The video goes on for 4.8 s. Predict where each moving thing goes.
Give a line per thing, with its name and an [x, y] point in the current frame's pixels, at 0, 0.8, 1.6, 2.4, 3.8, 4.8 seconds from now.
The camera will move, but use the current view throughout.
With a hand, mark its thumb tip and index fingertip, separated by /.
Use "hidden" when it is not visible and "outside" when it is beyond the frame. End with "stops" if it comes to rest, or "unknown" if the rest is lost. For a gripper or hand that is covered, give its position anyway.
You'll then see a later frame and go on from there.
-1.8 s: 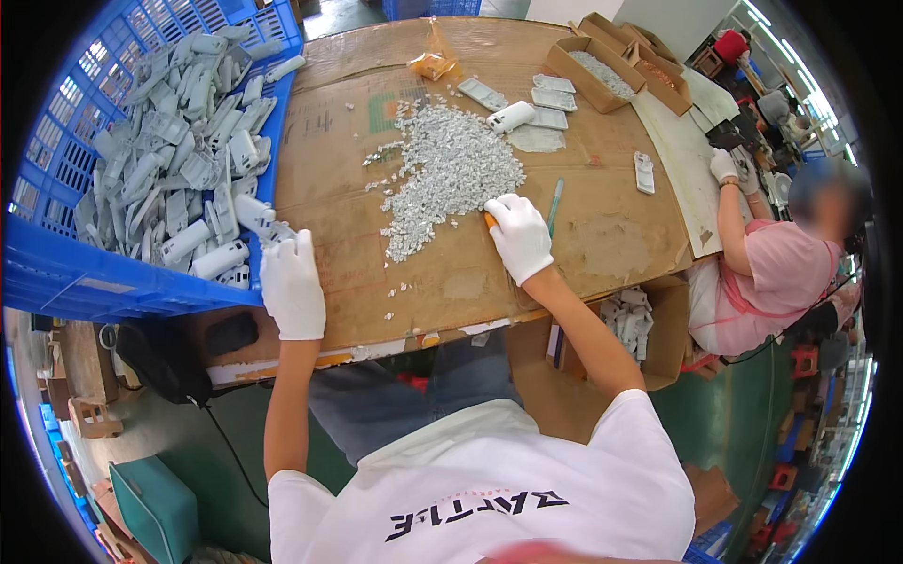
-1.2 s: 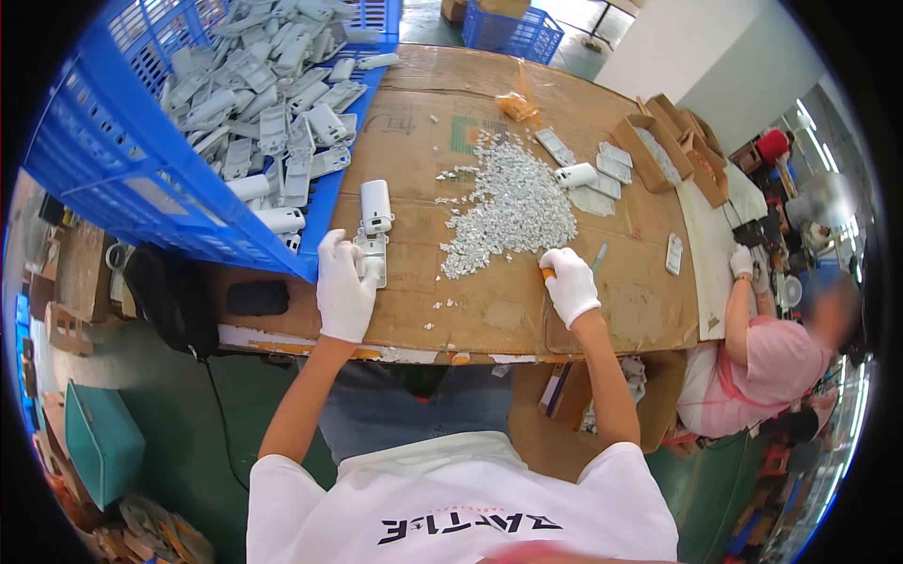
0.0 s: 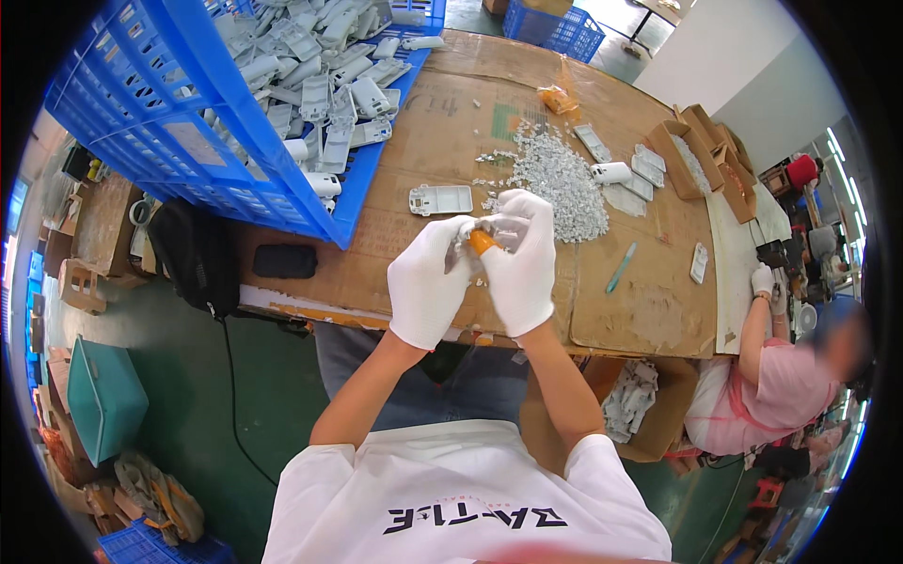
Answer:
white plastic casing: [470, 240] [469, 281] [482, 289] [467, 288] [695, 259] [695, 259]
white plastic casing: [440, 200] [440, 200] [440, 200] [440, 200] [440, 200] [447, 246]
left hand: [467, 249]/[466, 221] [453, 267]/[453, 260] [466, 303]/[477, 259] [464, 298]/[463, 259] [395, 223]/[398, 184] [387, 245]/[397, 219]
right hand: [476, 238]/[478, 219] [480, 286]/[476, 246] [468, 326]/[471, 284] [450, 318]/[472, 281] [542, 245]/[542, 240] [543, 274]/[547, 273]

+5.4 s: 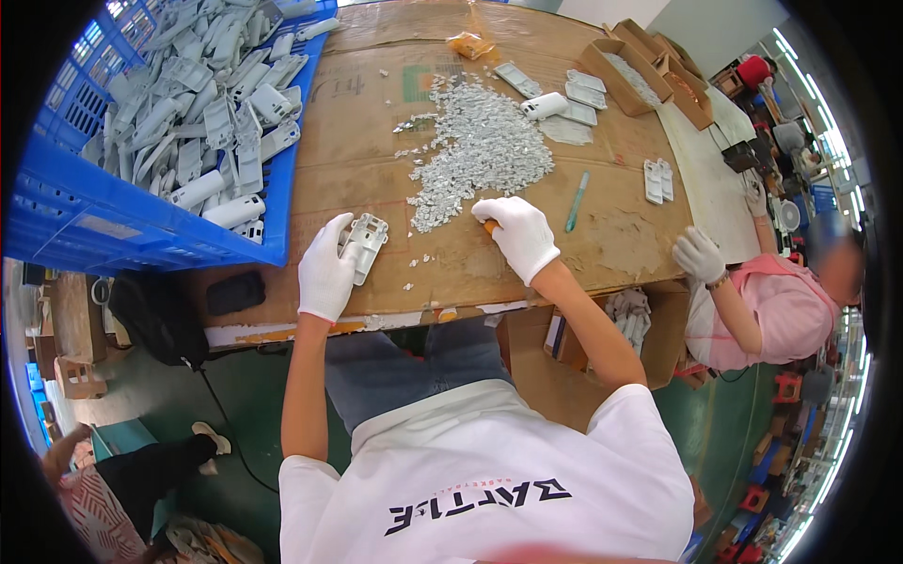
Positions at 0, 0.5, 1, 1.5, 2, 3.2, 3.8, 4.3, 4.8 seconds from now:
white plastic casing: [364, 247] [356, 251] [370, 249] [407, 249] [392, 276] [360, 247] [414, 256] [401, 286] [438, 278]
left hand: [350, 245]/[346, 218] [348, 249]/[350, 222] [383, 249]/[377, 213] [421, 239]/[405, 210] [417, 258]/[409, 229] [381, 236]/[381, 225] [422, 259]/[416, 221] [418, 274]/[406, 238] [441, 278]/[430, 236]
right hand: [490, 223]/[480, 216] [482, 232]/[476, 232] [418, 239]/[406, 223] [426, 221]/[424, 191] [420, 246]/[406, 220] [409, 245]/[396, 214] [444, 261]/[438, 226] [436, 285]/[422, 265] [455, 281]/[445, 263]

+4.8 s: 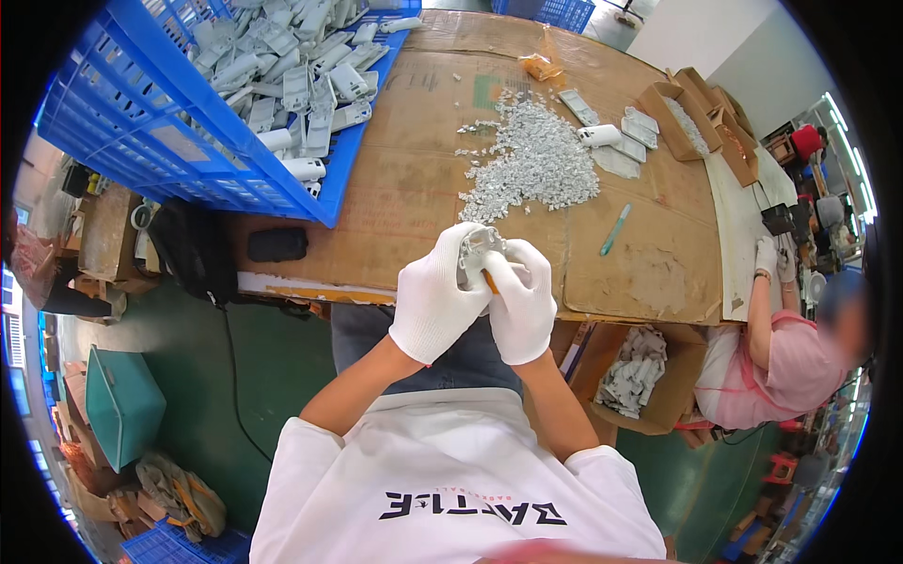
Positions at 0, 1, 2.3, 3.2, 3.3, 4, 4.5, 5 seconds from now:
white plastic casing: [478, 255] [474, 244] [625, 211] [715, 233] [715, 233] [715, 233] hidden hidden
white plastic casing: hidden hidden hidden [318, 129] [332, 128] [407, 192] [423, 191] [420, 176]
left hand: [477, 269]/[475, 228] [487, 251]/[490, 210] [483, 207]/[473, 161] [326, 159]/[326, 167] [341, 158]/[342, 164] [406, 213]/[422, 198] [430, 174]/[416, 176] [421, 178]/[418, 175]
right hand: [489, 277]/[484, 256] [497, 258]/[496, 238] [613, 245]/[619, 223] [451, 185]/[451, 183] [453, 188]/[453, 186] [480, 182]/[480, 183] [481, 197]/[480, 182] [476, 179]/[473, 168]

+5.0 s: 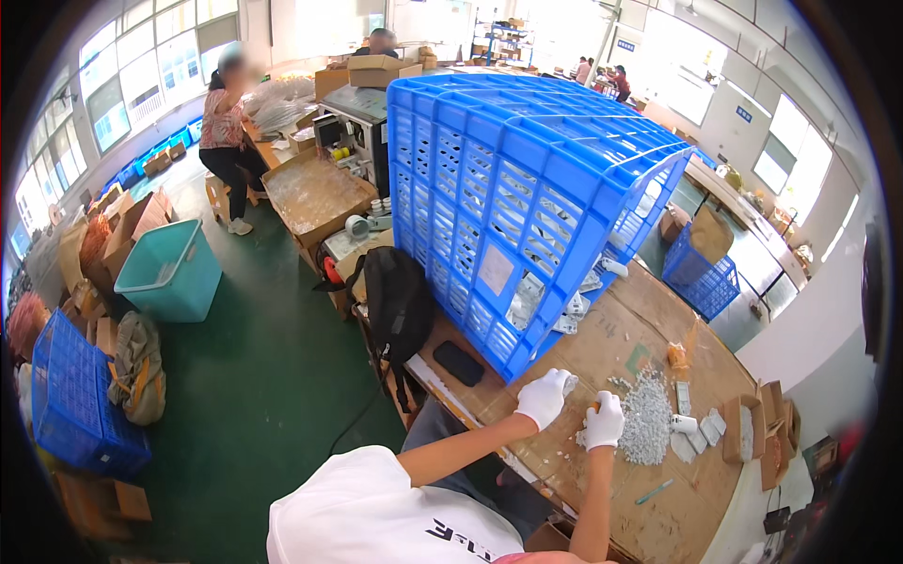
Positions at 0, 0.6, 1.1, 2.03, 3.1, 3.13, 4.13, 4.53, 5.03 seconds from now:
white plastic casing: [567, 385] [574, 392] [593, 396] [597, 416] [608, 424] [607, 425] [616, 435] [622, 435] [682, 472]
left hand: [568, 387]/[566, 383] [558, 392]/[563, 373] [579, 402]/[583, 384] [583, 406]/[584, 402] [582, 433]/[591, 415] [583, 433]/[592, 414] [580, 443]/[592, 422] [588, 444]/[598, 425] [553, 387]/[564, 364]
right hand: [594, 408]/[598, 401] [608, 407]/[614, 402] [583, 401]/[591, 393] [594, 417]/[596, 397] [567, 443]/[594, 423] [568, 443]/[594, 423] [551, 454]/[589, 430] [567, 452]/[599, 439] [661, 485]/[677, 479]

